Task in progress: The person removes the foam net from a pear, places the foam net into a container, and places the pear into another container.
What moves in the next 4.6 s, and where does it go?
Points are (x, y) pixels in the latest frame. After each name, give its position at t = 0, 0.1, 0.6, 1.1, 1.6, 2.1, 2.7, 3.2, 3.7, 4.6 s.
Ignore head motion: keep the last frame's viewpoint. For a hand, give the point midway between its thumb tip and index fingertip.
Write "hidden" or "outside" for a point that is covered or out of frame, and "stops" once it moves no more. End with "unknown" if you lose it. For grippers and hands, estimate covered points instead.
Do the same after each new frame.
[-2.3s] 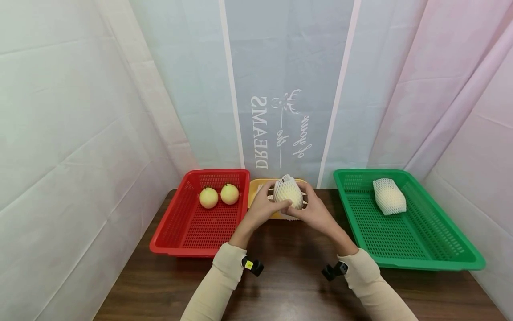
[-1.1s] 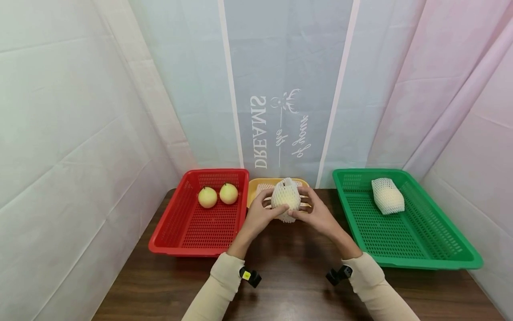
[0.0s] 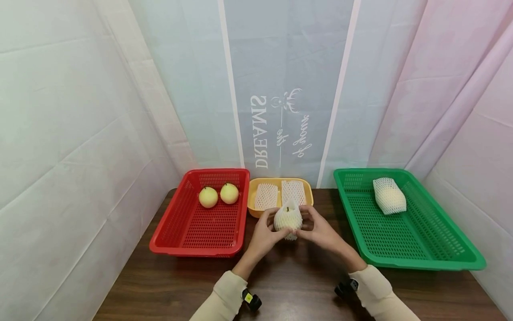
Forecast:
yellow pear: (288, 220) (288, 223) (284, 230) (284, 234) stops
white foam net: (288, 218) (288, 222) (284, 229) (284, 233) (285, 233) (286, 234) (286, 236) stops
left hand: (290, 219) (290, 221) (287, 228) (286, 232) (287, 232) (288, 227) (291, 219) (291, 224) (289, 233) (291, 236)
right hand: (299, 220) (298, 222) (294, 230) (294, 233) (294, 233) (294, 233) (293, 234) stops

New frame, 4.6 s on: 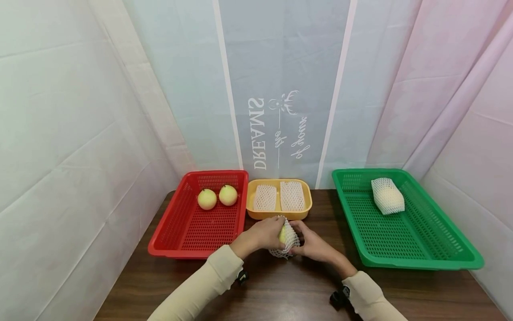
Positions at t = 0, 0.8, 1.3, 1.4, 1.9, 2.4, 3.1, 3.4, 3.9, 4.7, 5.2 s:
yellow pear: (282, 235) (281, 235) (282, 233) (282, 233) (281, 229) (280, 227) (279, 223) (277, 221) (275, 218) (272, 211) (268, 207)
left hand: (290, 237) (290, 238) (288, 236) (288, 237) (288, 234) (286, 230) (284, 226) (283, 224) (281, 221) (278, 213) (275, 208)

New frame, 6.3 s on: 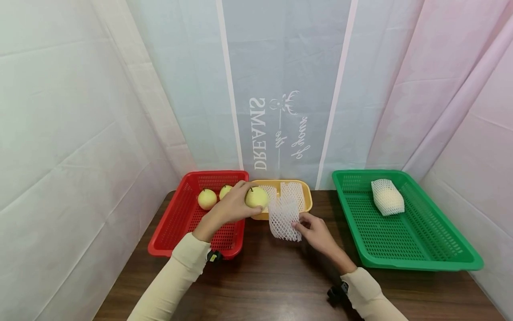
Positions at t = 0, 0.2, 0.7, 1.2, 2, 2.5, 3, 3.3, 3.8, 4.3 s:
yellow pear: (256, 199) (253, 198) (245, 196) (237, 196) (228, 196) (230, 199) (229, 203) (230, 207) (230, 211) (229, 212)
white foam net: (285, 219) (283, 218) (280, 209) (276, 199) (272, 190) (272, 190) (271, 191) (270, 192) (270, 194) (272, 197)
left hand: (263, 198) (260, 197) (252, 197) (244, 196) (235, 197) (237, 201) (237, 204) (237, 206) (236, 210) (236, 212)
right hand: (298, 225) (297, 224) (293, 216) (289, 206) (284, 196) (285, 197) (283, 197) (283, 199) (285, 204) (286, 208)

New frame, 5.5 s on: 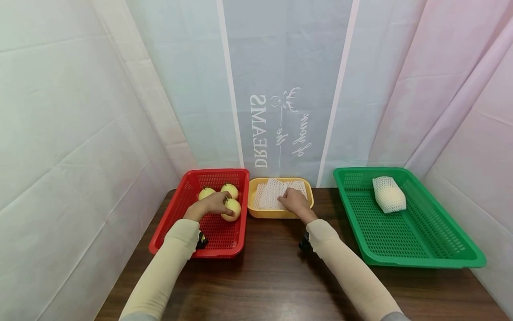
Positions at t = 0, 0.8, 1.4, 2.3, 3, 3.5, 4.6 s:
left hand: (236, 208) (236, 204) (239, 196) (251, 189) (268, 190) (285, 197) (324, 209)
right hand: (286, 202) (287, 200) (286, 197) (289, 196) (299, 193) (309, 189) (334, 183)

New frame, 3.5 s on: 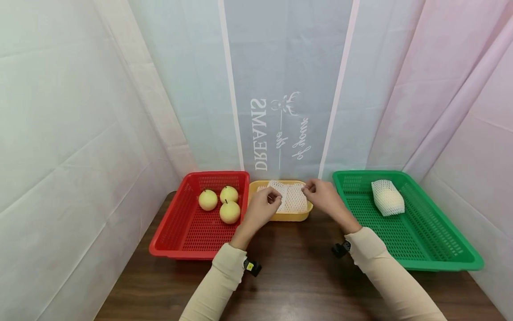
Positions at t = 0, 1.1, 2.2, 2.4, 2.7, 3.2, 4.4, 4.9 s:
left hand: (285, 199) (323, 212) (352, 221) (354, 222) (357, 225) (360, 229) stops
right hand: (309, 191) (333, 186) (359, 185) (364, 186) (370, 187) (385, 189) (394, 195) unknown

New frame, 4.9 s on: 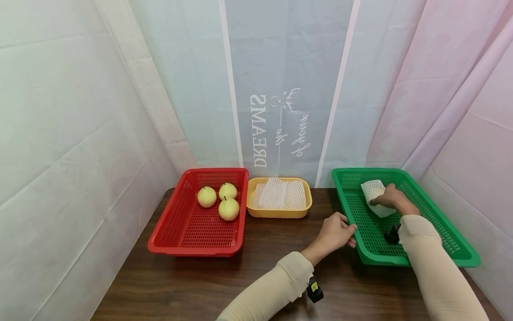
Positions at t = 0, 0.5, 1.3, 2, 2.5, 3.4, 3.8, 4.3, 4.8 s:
pear wrapped in white foam net: (378, 198) (376, 198) (377, 197) (375, 196) (371, 192) (363, 186) (357, 184) (351, 182) (339, 181)
left hand: (360, 226) (360, 226) (360, 226) (360, 226) (360, 226) (353, 219) (347, 211) (340, 200) (330, 187)

